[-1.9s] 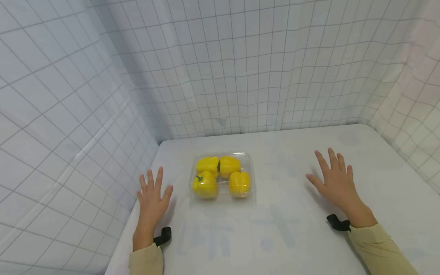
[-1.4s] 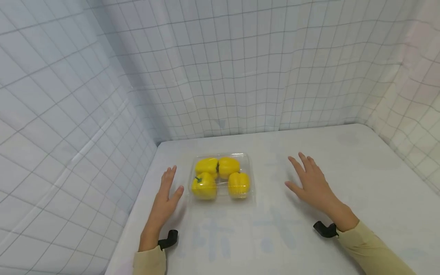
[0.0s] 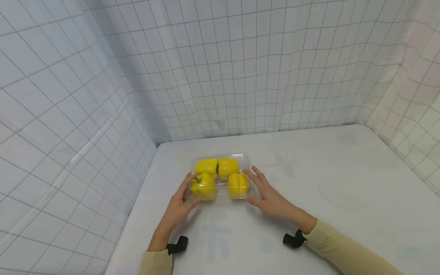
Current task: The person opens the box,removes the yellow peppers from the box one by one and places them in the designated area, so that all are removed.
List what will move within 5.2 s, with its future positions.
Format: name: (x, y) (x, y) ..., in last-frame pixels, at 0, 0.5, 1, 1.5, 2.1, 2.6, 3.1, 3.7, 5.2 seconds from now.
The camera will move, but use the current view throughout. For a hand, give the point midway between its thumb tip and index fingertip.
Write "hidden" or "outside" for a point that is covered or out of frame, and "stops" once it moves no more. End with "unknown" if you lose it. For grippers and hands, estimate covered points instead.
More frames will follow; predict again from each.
clear plastic clamshell box: (221, 177) (221, 178) (222, 177) (221, 177) (220, 175) (220, 174) (220, 171) stops
left hand: (192, 186) (184, 185) (187, 184) (185, 182) (181, 178) (180, 170) (183, 163) (182, 155) (189, 156)
right hand: (238, 184) (238, 184) (240, 182) (240, 181) (241, 173) (241, 165) (242, 158) (242, 150) (238, 150)

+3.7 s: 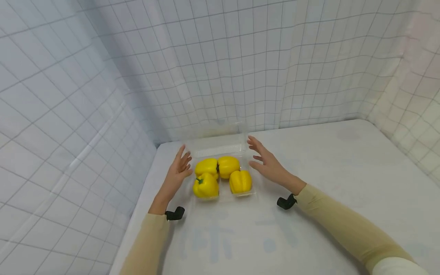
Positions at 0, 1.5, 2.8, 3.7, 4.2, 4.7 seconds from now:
left hand: (182, 156) (189, 156) (181, 155) (187, 178) stops
right hand: (243, 149) (239, 149) (236, 151) (215, 166) stops

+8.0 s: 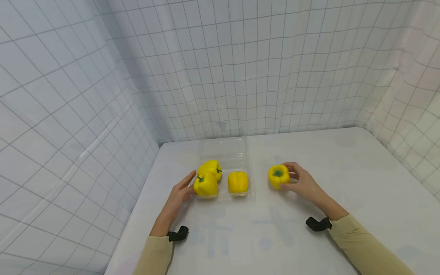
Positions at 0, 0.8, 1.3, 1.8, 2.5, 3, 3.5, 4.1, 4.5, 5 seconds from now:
right hand: (273, 175) (274, 175) (274, 176) (275, 174) (277, 167) (271, 164) (261, 162) (249, 166) (242, 170) (235, 174)

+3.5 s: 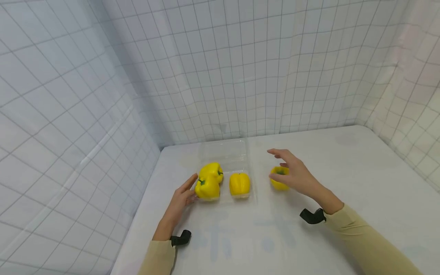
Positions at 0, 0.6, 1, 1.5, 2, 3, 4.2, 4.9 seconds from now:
right hand: (262, 163) (250, 168) (243, 172) (236, 177) (232, 182) (230, 184) (227, 182) (230, 179)

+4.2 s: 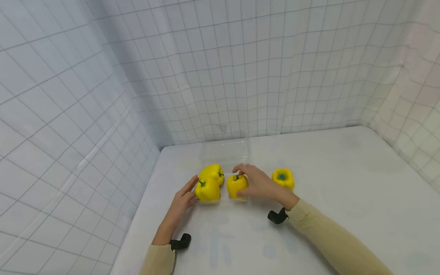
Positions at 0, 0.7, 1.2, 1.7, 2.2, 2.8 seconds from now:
yellow bell pepper: (238, 186) (239, 182) (239, 179) (240, 181) (245, 183) (255, 189)
right hand: (228, 184) (230, 181) (229, 178) (230, 180) (236, 183) (245, 189)

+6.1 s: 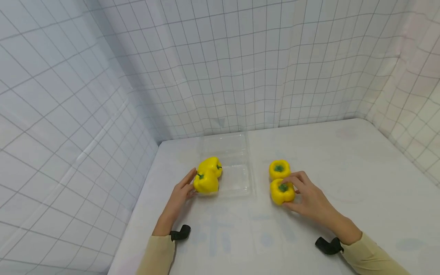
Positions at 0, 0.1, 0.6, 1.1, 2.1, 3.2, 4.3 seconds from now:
right hand: (276, 195) (276, 195) (276, 192) (272, 187) (239, 184) (207, 181) (199, 180)

